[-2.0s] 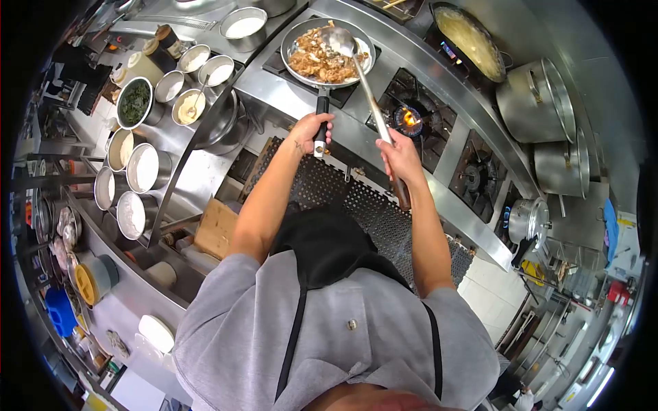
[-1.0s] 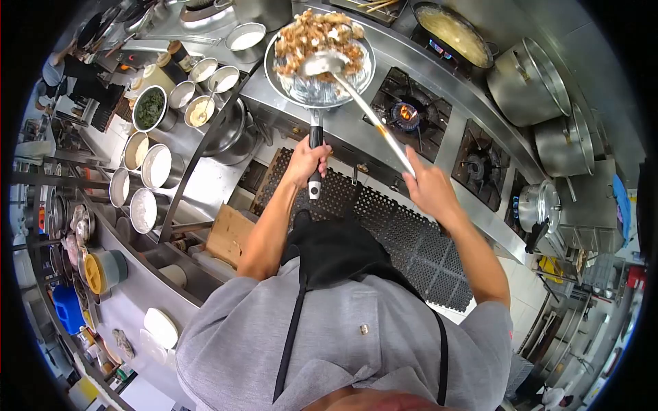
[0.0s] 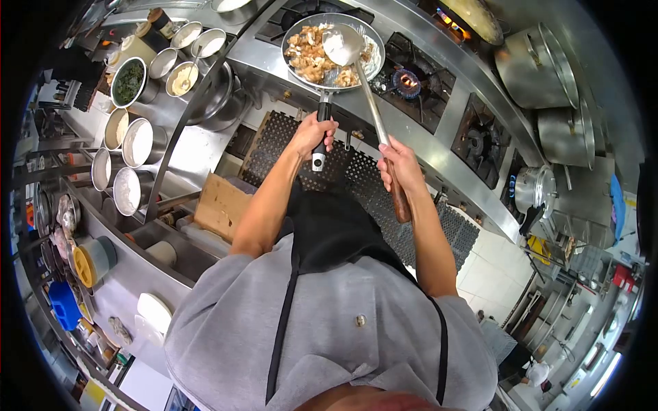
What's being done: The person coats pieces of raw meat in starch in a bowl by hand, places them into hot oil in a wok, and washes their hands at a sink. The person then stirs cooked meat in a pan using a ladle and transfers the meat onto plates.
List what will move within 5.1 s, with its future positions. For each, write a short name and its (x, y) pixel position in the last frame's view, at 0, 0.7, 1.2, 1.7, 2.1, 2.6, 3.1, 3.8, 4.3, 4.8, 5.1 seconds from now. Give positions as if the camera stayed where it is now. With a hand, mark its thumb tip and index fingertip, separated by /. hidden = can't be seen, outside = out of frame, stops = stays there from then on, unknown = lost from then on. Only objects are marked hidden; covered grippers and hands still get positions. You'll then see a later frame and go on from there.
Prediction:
long steel ladle with wooden grip: (375, 113) (361, 102) (376, 129) (372, 120) (352, 102) (377, 107) (411, 142) (398, 135) (385, 129) (384, 133) (390, 144)
cooked browned meat pieces: (323, 55) (325, 54) (318, 49) (321, 45) (324, 47) (327, 52) (325, 59) (342, 44) (337, 43) (329, 54) (336, 53)
left hand: (337, 125)/(332, 123) (337, 123)/(329, 123) (337, 124)/(330, 121) (338, 124)/(332, 121) (335, 121)/(328, 120) (335, 121)/(330, 118) (333, 137)/(326, 135) (343, 132)/(336, 128) (339, 135)/(331, 130) (333, 135)/(327, 131) (334, 148)/(328, 143)
right hand: (386, 146)/(379, 135) (373, 142)/(380, 120) (384, 175)/(393, 149) (381, 171)/(390, 143) (370, 156)/(374, 125) (386, 148)/(395, 120) (436, 200)/(433, 164) (414, 186)/(416, 154) (399, 181)/(403, 151) (406, 192)/(409, 160) (413, 203)/(417, 171)

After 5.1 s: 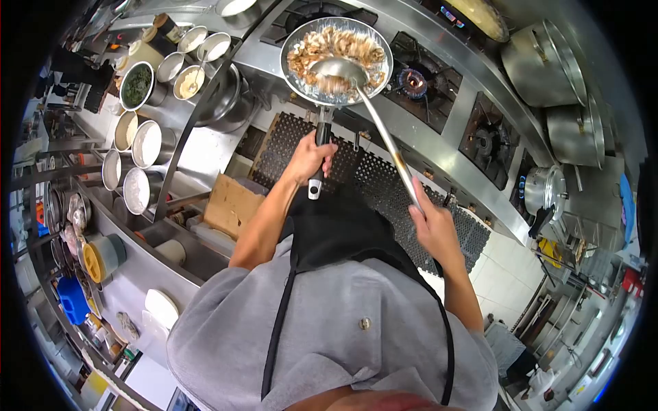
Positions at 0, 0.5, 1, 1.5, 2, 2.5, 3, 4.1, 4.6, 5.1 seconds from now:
metal frying pan with black handle: (336, 64) (339, 62) (345, 60) (341, 65) (335, 60) (325, 67) (345, 90) (276, 230) (287, 264) (299, 249)
long steel ladle with wooden grip: (391, 144) (388, 144) (388, 145) (379, 153) (374, 155) (371, 159) (427, 142) (371, 238) (376, 247) (383, 226)
cooked browned meat pieces: (335, 53) (339, 52) (349, 42) (345, 50) (339, 50) (332, 51) (341, 79) (264, 229) (279, 268) (291, 255)
left hand: (336, 148)/(329, 143) (338, 147)/(331, 142) (340, 147)/(334, 142) (337, 153)/(331, 147) (333, 143)/(325, 138) (329, 153)/(321, 148) (375, 173)/(365, 170) (347, 257)/(339, 259) (355, 278)/(347, 278) (360, 260)/(355, 262)
right hand: (414, 203)/(417, 170) (412, 206)/(416, 174) (409, 202)/(412, 171) (401, 214)/(404, 182) (393, 214)/(398, 181) (396, 216)/(397, 183) (449, 206)/(453, 178) (417, 258)/(405, 239) (414, 267)/(403, 251) (422, 237)/(406, 220)

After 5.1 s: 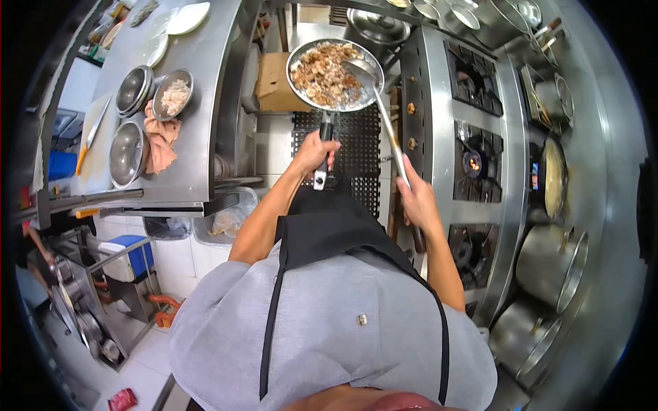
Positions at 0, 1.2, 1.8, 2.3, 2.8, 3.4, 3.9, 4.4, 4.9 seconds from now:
metal frying pan with black handle: (335, 77) (347, 67) (344, 79) (297, 30) (260, 17) (129, 36) (136, 44) (190, 13) (336, 42)
long steel ladle with wooden grip: (393, 139) (398, 142) (410, 112) (353, 71) (326, 29) outside outside (282, 11) (399, 93)
cooked browned meat pieces: (327, 72) (343, 60) (343, 78) (288, 30) (254, 22) (134, 38) (140, 47) (193, 16) (336, 34)
left hand: (339, 146)/(334, 144) (355, 138)/(348, 133) (358, 154)/(351, 150) (319, 107)/(314, 101) (287, 82)/(280, 82) (183, 55)/(176, 63) (182, 76)/(176, 83) (226, 60)/(219, 65) (340, 97)/(333, 96)
right hand: (401, 186)/(407, 160) (420, 178)/(417, 150) (428, 159)/(429, 130) (375, 94)/(359, 89) (360, 39)/(336, 42) outside (238, 8)/(234, 1) (313, 60)/(307, 40) (436, 128)/(428, 104)

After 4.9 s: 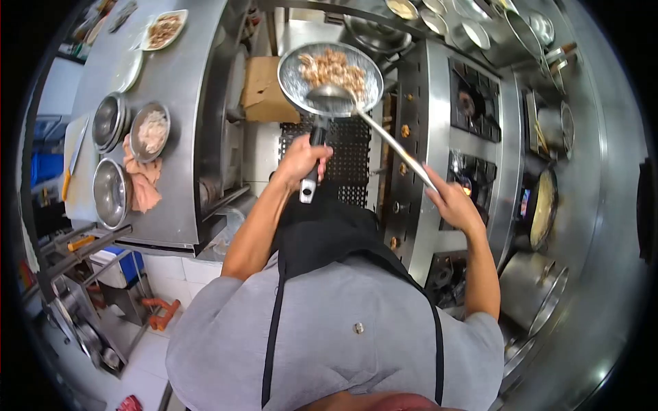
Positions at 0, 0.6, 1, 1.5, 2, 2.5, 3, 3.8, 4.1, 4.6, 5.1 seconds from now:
metal frying pan with black handle: (330, 82) (364, 82) (374, 29) (293, 72) (127, 66) (90, 138) (97, 135) (347, 119) (372, 60) (360, 82) (362, 24)
long steel ladle with wooden grip: (397, 147) (421, 129) (404, 113) (369, 133) outside (154, 48) (145, 50) (418, 181) (421, 134) (403, 129) (380, 111)
cooked browned meat pieces: (331, 72) (367, 81) (371, 21) (295, 80) (148, 73) (112, 137) (120, 135) (351, 112) (383, 35) (359, 80) (365, 16)
left hand: (331, 152)/(324, 151) (359, 161)/(351, 156) (363, 134)/(356, 127) (312, 162)/(305, 154) (175, 129)/(169, 132) (143, 193)/(140, 196) (152, 203)/(149, 206) (344, 182)/(338, 181) (358, 160)/(351, 154) (355, 159)/(346, 153) (359, 129)/(351, 122)
right hand: (431, 191)/(427, 164) (423, 180)/(434, 155) (399, 148)/(401, 131) (401, 148)/(375, 145) outside/(200, 0) (172, 52)/(167, 45) (166, 58)/(161, 42) (453, 221)/(445, 193) (436, 191)/(441, 162) (405, 185)/(417, 158) (375, 153)/(374, 134)

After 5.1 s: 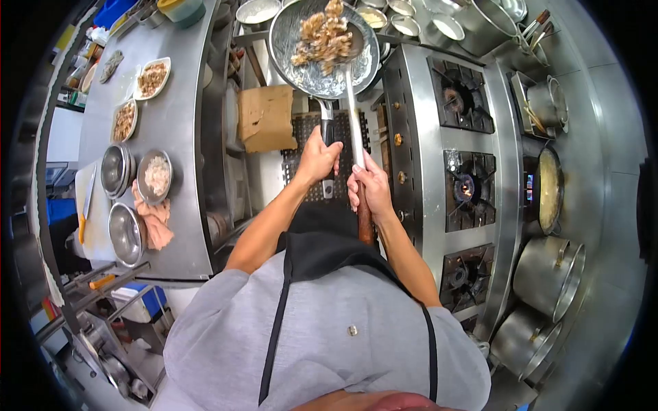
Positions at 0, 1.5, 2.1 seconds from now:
metal frying pan with black handle: (324, 47) (71, 139) (69, 161)
long steel ladle with wooden grip: (356, 128) (109, 49) (143, 76)
cooked browned meat pieces: (325, 39) (81, 71) (107, 89)
left hand: (341, 149)/(332, 143) (106, 158)/(105, 163) (101, 184)/(103, 189)
right hand: (356, 170)/(355, 151) (118, 35)/(107, 54) (161, 83)/(158, 71)

